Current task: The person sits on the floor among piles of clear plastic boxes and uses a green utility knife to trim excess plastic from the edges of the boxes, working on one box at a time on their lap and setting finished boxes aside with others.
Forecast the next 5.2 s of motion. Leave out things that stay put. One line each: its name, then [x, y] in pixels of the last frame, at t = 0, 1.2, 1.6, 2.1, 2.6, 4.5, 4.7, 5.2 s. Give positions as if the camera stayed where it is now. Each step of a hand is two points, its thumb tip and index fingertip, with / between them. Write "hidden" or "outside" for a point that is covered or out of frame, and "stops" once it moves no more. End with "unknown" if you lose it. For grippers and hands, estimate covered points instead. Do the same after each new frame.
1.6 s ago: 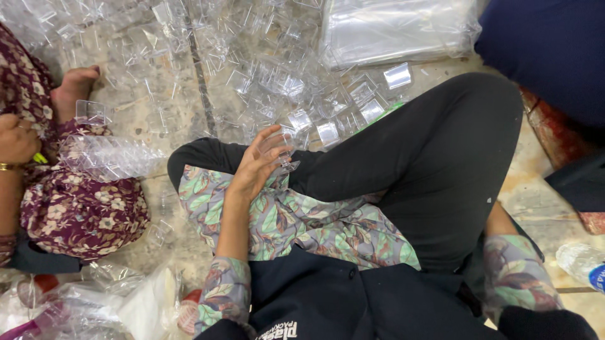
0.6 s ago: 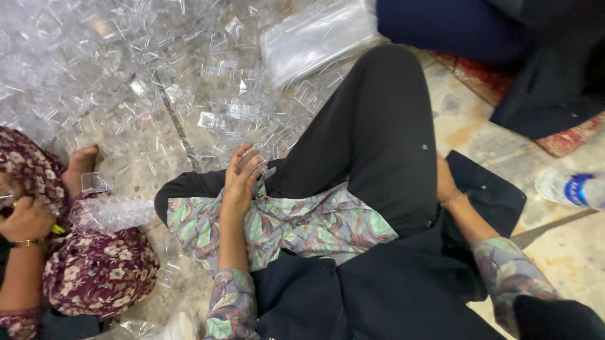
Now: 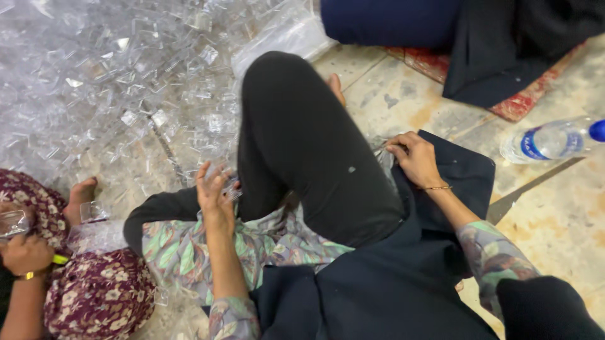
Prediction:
green utility knife: [315, 104] [315, 104] [315, 104] [315, 104] [315, 104] [307, 116] [309, 124] [295, 119]
clear plastic box: [225, 185] [239, 178] [275, 223] [289, 208] [277, 195] hidden [320, 187] [302, 193]
left hand: [219, 178]/[206, 162] [226, 167]/[228, 155] [281, 226]/[281, 210] [291, 212]/[301, 198] [274, 200]/[295, 184] [315, 189]/[323, 176] [321, 192]/[330, 178] [302, 192]/[316, 179]
right hand: [390, 150]/[389, 145] [439, 100]/[435, 94] [426, 91]/[427, 81] [415, 63]/[419, 64] [315, 45]/[329, 32] [312, 111]/[299, 103] [314, 117]/[308, 103] [305, 115]/[300, 106]

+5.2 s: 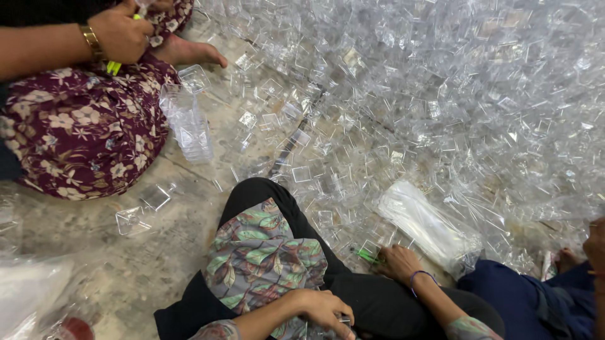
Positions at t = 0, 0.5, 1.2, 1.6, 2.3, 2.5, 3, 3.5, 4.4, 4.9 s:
green utility knife: [369, 256] [412, 245] [372, 279] [374, 246] [393, 259] [380, 267] [378, 274] [381, 263] [366, 276] [381, 269]
clear plastic box: [335, 327] [337, 312] [350, 295] [351, 279] [349, 268] [357, 275] [352, 258] [367, 266] [358, 265] [369, 271]
left hand: [350, 339]/[349, 326] [341, 320]/[351, 317] [362, 284]/[373, 275] [356, 259]/[364, 259] [345, 241]/[361, 240] [352, 256]/[366, 237] [344, 242]/[356, 242] [359, 279]/[363, 247] [356, 280]/[360, 247] [360, 278]/[366, 247]
right hand: [380, 268]/[383, 257] [428, 246]/[424, 240] [390, 281]/[384, 269] [398, 257]/[404, 238] [394, 265]/[385, 255] [376, 273]/[368, 266] [373, 276]/[371, 268] [389, 268]/[387, 258] [376, 282]/[374, 280] [388, 276]/[387, 274]

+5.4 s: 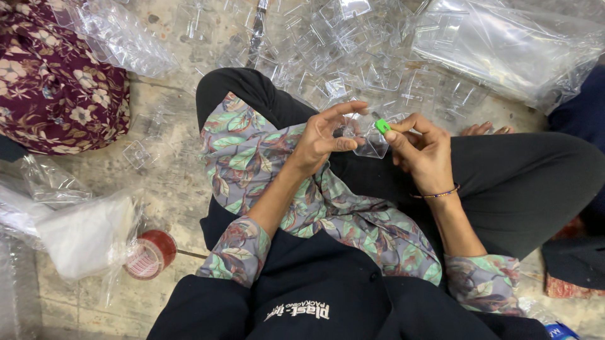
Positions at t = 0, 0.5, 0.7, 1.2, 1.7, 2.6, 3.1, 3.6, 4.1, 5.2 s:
green utility knife: [384, 127] [418, 115] [412, 114] [382, 134] [381, 135] [364, 144] [391, 156] [429, 135] [384, 58] [413, 109]
clear plastic box: [365, 135] [362, 136] [360, 132] [346, 128] [340, 134] [338, 123] [339, 117] [349, 171] [357, 169] [325, 125]
left hand: [355, 148]/[364, 108] [341, 117]/[365, 110] [338, 115]/[361, 106] [321, 96]/[354, 110] [320, 102]/[344, 111] [307, 98]/[328, 95] [316, 97]/[331, 95] [347, 144]/[350, 143] [353, 143]/[354, 147] [313, 96]/[322, 102]
right hand: [386, 134]/[390, 136] [420, 119]/[422, 118] [414, 119]/[417, 120] [388, 136]/[393, 136] [386, 140]/[390, 137] [368, 150]/[370, 153] [399, 139]/[391, 143] [437, 116]/[430, 115] [376, 70]/[385, 50] [389, 114]/[388, 114]

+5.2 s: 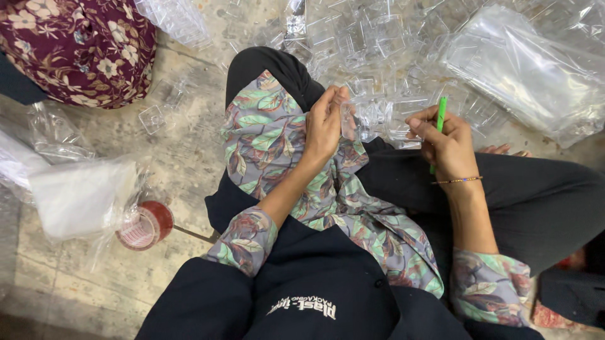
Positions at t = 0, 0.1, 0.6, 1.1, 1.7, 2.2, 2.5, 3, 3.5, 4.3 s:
green utility knife: [441, 121] [438, 120] [434, 121] [433, 123] [434, 119] [435, 120] [431, 120] [423, 110] [474, 47] [459, 97]
clear plastic box: [348, 123] [348, 122] [354, 125] [360, 125] [365, 151] [364, 147] [365, 145] [359, 170] [358, 161] [361, 134]
clear plastic box: [405, 126] [403, 125] [404, 121] [403, 119] [390, 142] [377, 135] [378, 135] [374, 166] [371, 156] [369, 126]
left hand: [342, 92]/[349, 99] [344, 91]/[350, 100] [352, 96]/[354, 102] [342, 94]/[370, 100] [376, 115]/[386, 122] [362, 99]/[384, 126] [362, 96]/[385, 124] [383, 142]/[388, 156] [380, 127]/[389, 141] [382, 118]/[383, 95]
right hand: [415, 122]/[414, 122] [414, 122]/[412, 122] [411, 119]/[409, 120] [415, 123]/[413, 122] [406, 121]/[407, 125] [411, 117]/[403, 121] [409, 117]/[399, 121] [405, 115]/[401, 115] [447, 54]/[475, 40] [430, 98]/[427, 94]

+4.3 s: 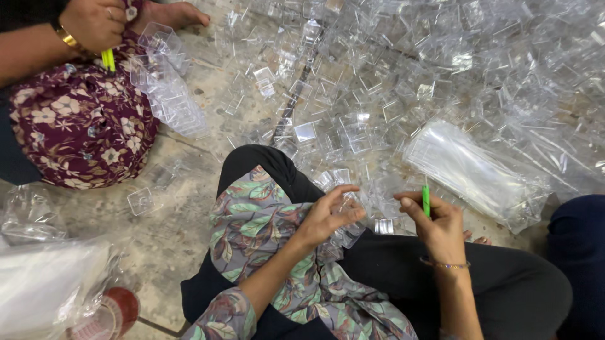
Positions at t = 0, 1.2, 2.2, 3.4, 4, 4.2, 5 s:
green utility knife: [426, 201] [427, 223] [452, 215] [399, 190] [447, 198] [446, 201] [442, 194]
clear plastic box: [342, 229] [349, 237] [346, 263] [349, 253] stops
clear plastic box: [350, 222] [355, 234] [355, 256] [360, 249] stops
clear plastic box: [384, 200] [372, 221] [371, 249] stops
clear plastic box: hidden hidden hidden [335, 174] [349, 190] [354, 195] [354, 196]
clear plastic box: hidden hidden hidden hidden [410, 193] [395, 194] [384, 192]
left hand: [361, 216]/[361, 192] [357, 214]/[370, 210] [350, 241]/[383, 224] [342, 186]/[330, 160] [358, 206]/[350, 175] [363, 212]/[355, 178] [356, 206]/[353, 180]
right hand: [402, 200]/[399, 196] [403, 228]/[398, 228] [426, 208]/[418, 204] [379, 192]/[376, 185] [423, 194]/[425, 196] [417, 194]/[418, 201] [424, 204]/[447, 191]

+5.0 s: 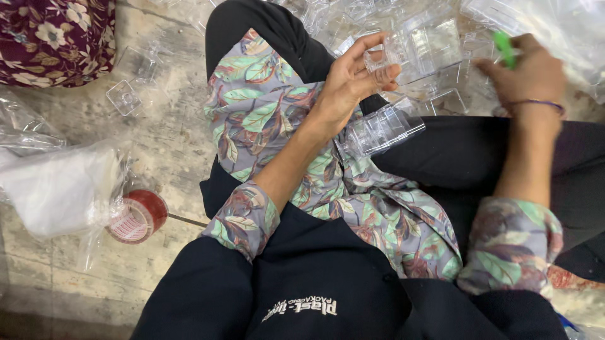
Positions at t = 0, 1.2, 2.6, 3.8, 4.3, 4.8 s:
green utility knife: [506, 50] [542, 76] [552, 99] [508, 98] [573, 76] [549, 27]
clear plastic box: [383, 129] [383, 129] [383, 129] [394, 122] [490, 26] [461, 26]
clear plastic box: [395, 124] [395, 124] [395, 124] [416, 111] hidden hidden
clear plastic box: [407, 118] [407, 118] [407, 118] [433, 102] hidden hidden
clear plastic box: [388, 59] [389, 60] [488, 85] [454, 90] hidden hidden
clear plastic box: [430, 47] [427, 49] [520, 70] [478, 76] hidden hidden
clear plastic box: hidden [495, 82] [556, 55] [513, 65] [568, 11] [543, 10]
left hand: [390, 71]/[386, 37] [383, 64]/[392, 39] [392, 162]/[392, 83] [394, 156]/[398, 88] [459, 42]/outside [424, 46]/outside
right hand: [478, 67]/[515, 45] [539, 63]/[513, 55] [516, 91]/[589, 62] [459, 110]/[532, 47] [513, 62]/[545, 19] [505, 61]/outside

